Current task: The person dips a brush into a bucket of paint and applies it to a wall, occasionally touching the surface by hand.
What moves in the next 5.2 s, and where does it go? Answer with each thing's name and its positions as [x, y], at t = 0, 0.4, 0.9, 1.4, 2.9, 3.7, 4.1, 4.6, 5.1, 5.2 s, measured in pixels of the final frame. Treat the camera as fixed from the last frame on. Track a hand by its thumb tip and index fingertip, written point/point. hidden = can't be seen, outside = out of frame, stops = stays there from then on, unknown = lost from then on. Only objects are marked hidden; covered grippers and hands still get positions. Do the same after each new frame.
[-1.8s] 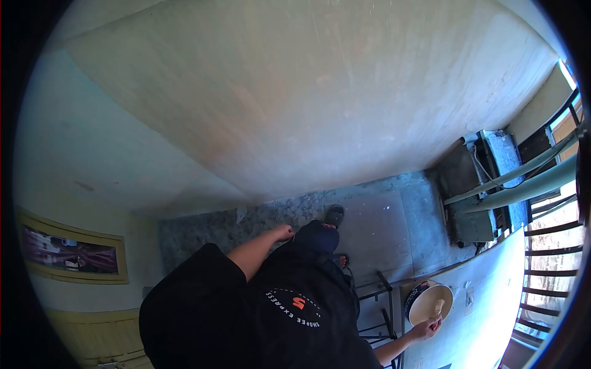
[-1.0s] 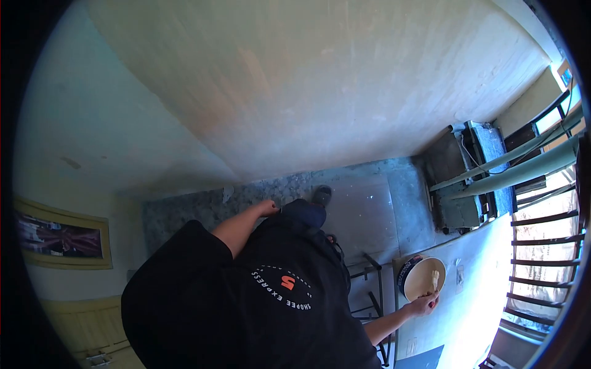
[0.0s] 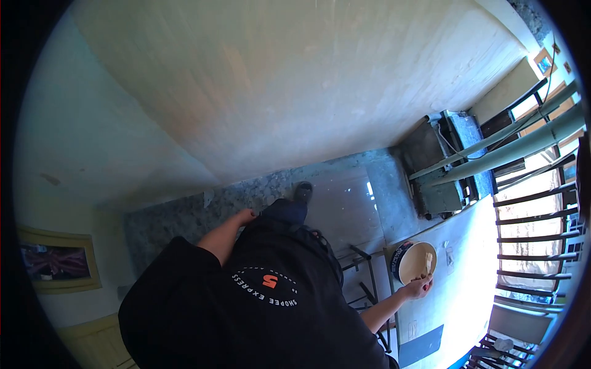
wooden paintbrush with red tip: [428, 268] [426, 268] [428, 266] [423, 274] [328, 151] hidden [73, 73] hidden [93, 103] [93, 99]
left hand: [258, 219]/[254, 218] [257, 216]/[255, 215] [256, 216]/[255, 214] [254, 212]/[258, 212] [205, 227]/[205, 226] [147, 187]/[148, 186] [149, 190]/[150, 189] [150, 205]/[151, 204] [166, 215]/[167, 213] [170, 218]/[171, 216]
right hand: [432, 274]/[429, 274] [431, 275]/[427, 273] [432, 273]/[429, 271] [427, 282]/[425, 278] [353, 170]/[337, 175] unknown

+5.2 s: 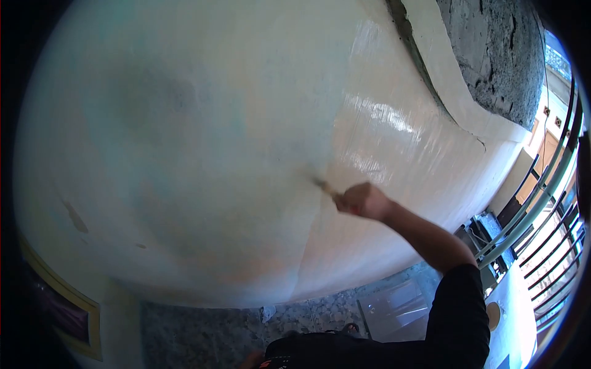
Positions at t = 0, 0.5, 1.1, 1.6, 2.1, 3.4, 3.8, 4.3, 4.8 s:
wooden paintbrush with red tip: [333, 194] [403, 135] [441, 232] [448, 221] [459, 202] [467, 180] [450, 213] [470, 169] [456, 190]
left hand: [265, 332]/[262, 330] [259, 346]/[257, 344] [293, 323]/[290, 324] [328, 312]/[323, 313] [335, 319]/[328, 319] [338, 315]/[333, 317] [332, 321]/[325, 322] [341, 313]/[334, 315] [339, 313]/[334, 316]
right hand: [339, 199]/[351, 201] [413, 140]/[404, 141] [450, 236]/[442, 234] [456, 227]/[449, 223] [466, 208]/[459, 205] [473, 188]/[467, 183] [457, 216]/[450, 213] [477, 177]/[471, 171] [463, 193]/[456, 190]

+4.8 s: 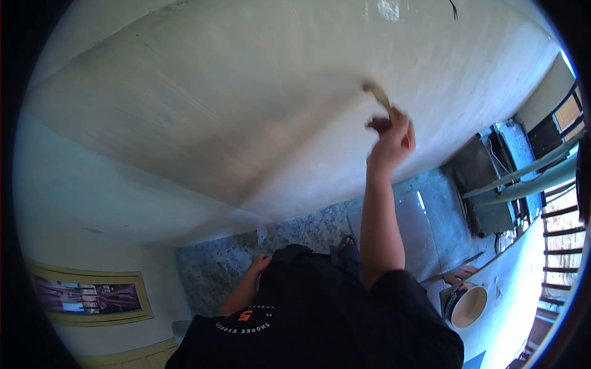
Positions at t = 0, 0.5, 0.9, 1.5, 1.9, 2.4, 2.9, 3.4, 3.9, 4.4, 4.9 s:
wooden paintbrush with red tip: [388, 108] [395, 129] [403, 73] [347, 150] [332, 103] [298, 156] [298, 176] [273, 160] [336, 192] [366, 195] [392, 122]
left hand: [271, 257]/[270, 258] [273, 255]/[272, 255] [275, 254]/[273, 255] [272, 257]/[271, 258] [271, 257]/[271, 258] [260, 262]/[260, 264] [241, 270]/[241, 272] [236, 258]/[235, 259] [268, 243]/[266, 244] [282, 233]/[280, 231] [276, 247]/[273, 247]
right hand: [408, 116]/[392, 108] [410, 138]/[399, 132] [427, 93]/[409, 79] [364, 152]/[353, 148] [360, 125]/[342, 113] [313, 159]/[303, 154] [309, 180]/[302, 176] [293, 170]/[278, 164] [348, 191]/[336, 191] [378, 194]/[366, 193] [416, 135]/[399, 127]

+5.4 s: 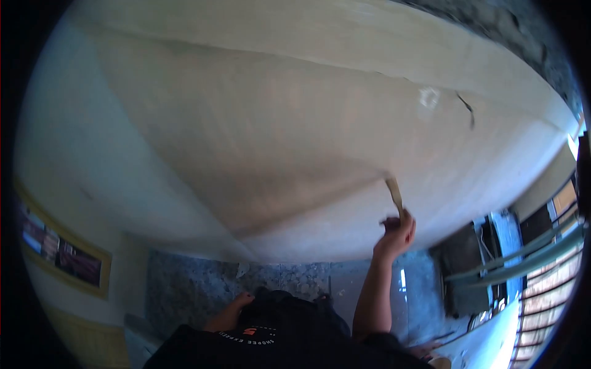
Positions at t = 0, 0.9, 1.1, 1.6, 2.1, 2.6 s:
wooden paintbrush with red tip: [399, 205] [246, 236] [191, 218] [154, 199] [139, 168] [153, 183]
left hand: [254, 297]/[252, 297] [216, 286]/[217, 288] [193, 290]/[194, 292] [187, 260]/[189, 261] [136, 206]/[137, 202] [112, 189]/[108, 183]
right hand: [410, 216]/[403, 210] [256, 240]/[252, 235] [198, 225]/[197, 222] [149, 211]/[161, 202] [137, 180]/[142, 176] [152, 185]/[156, 185]

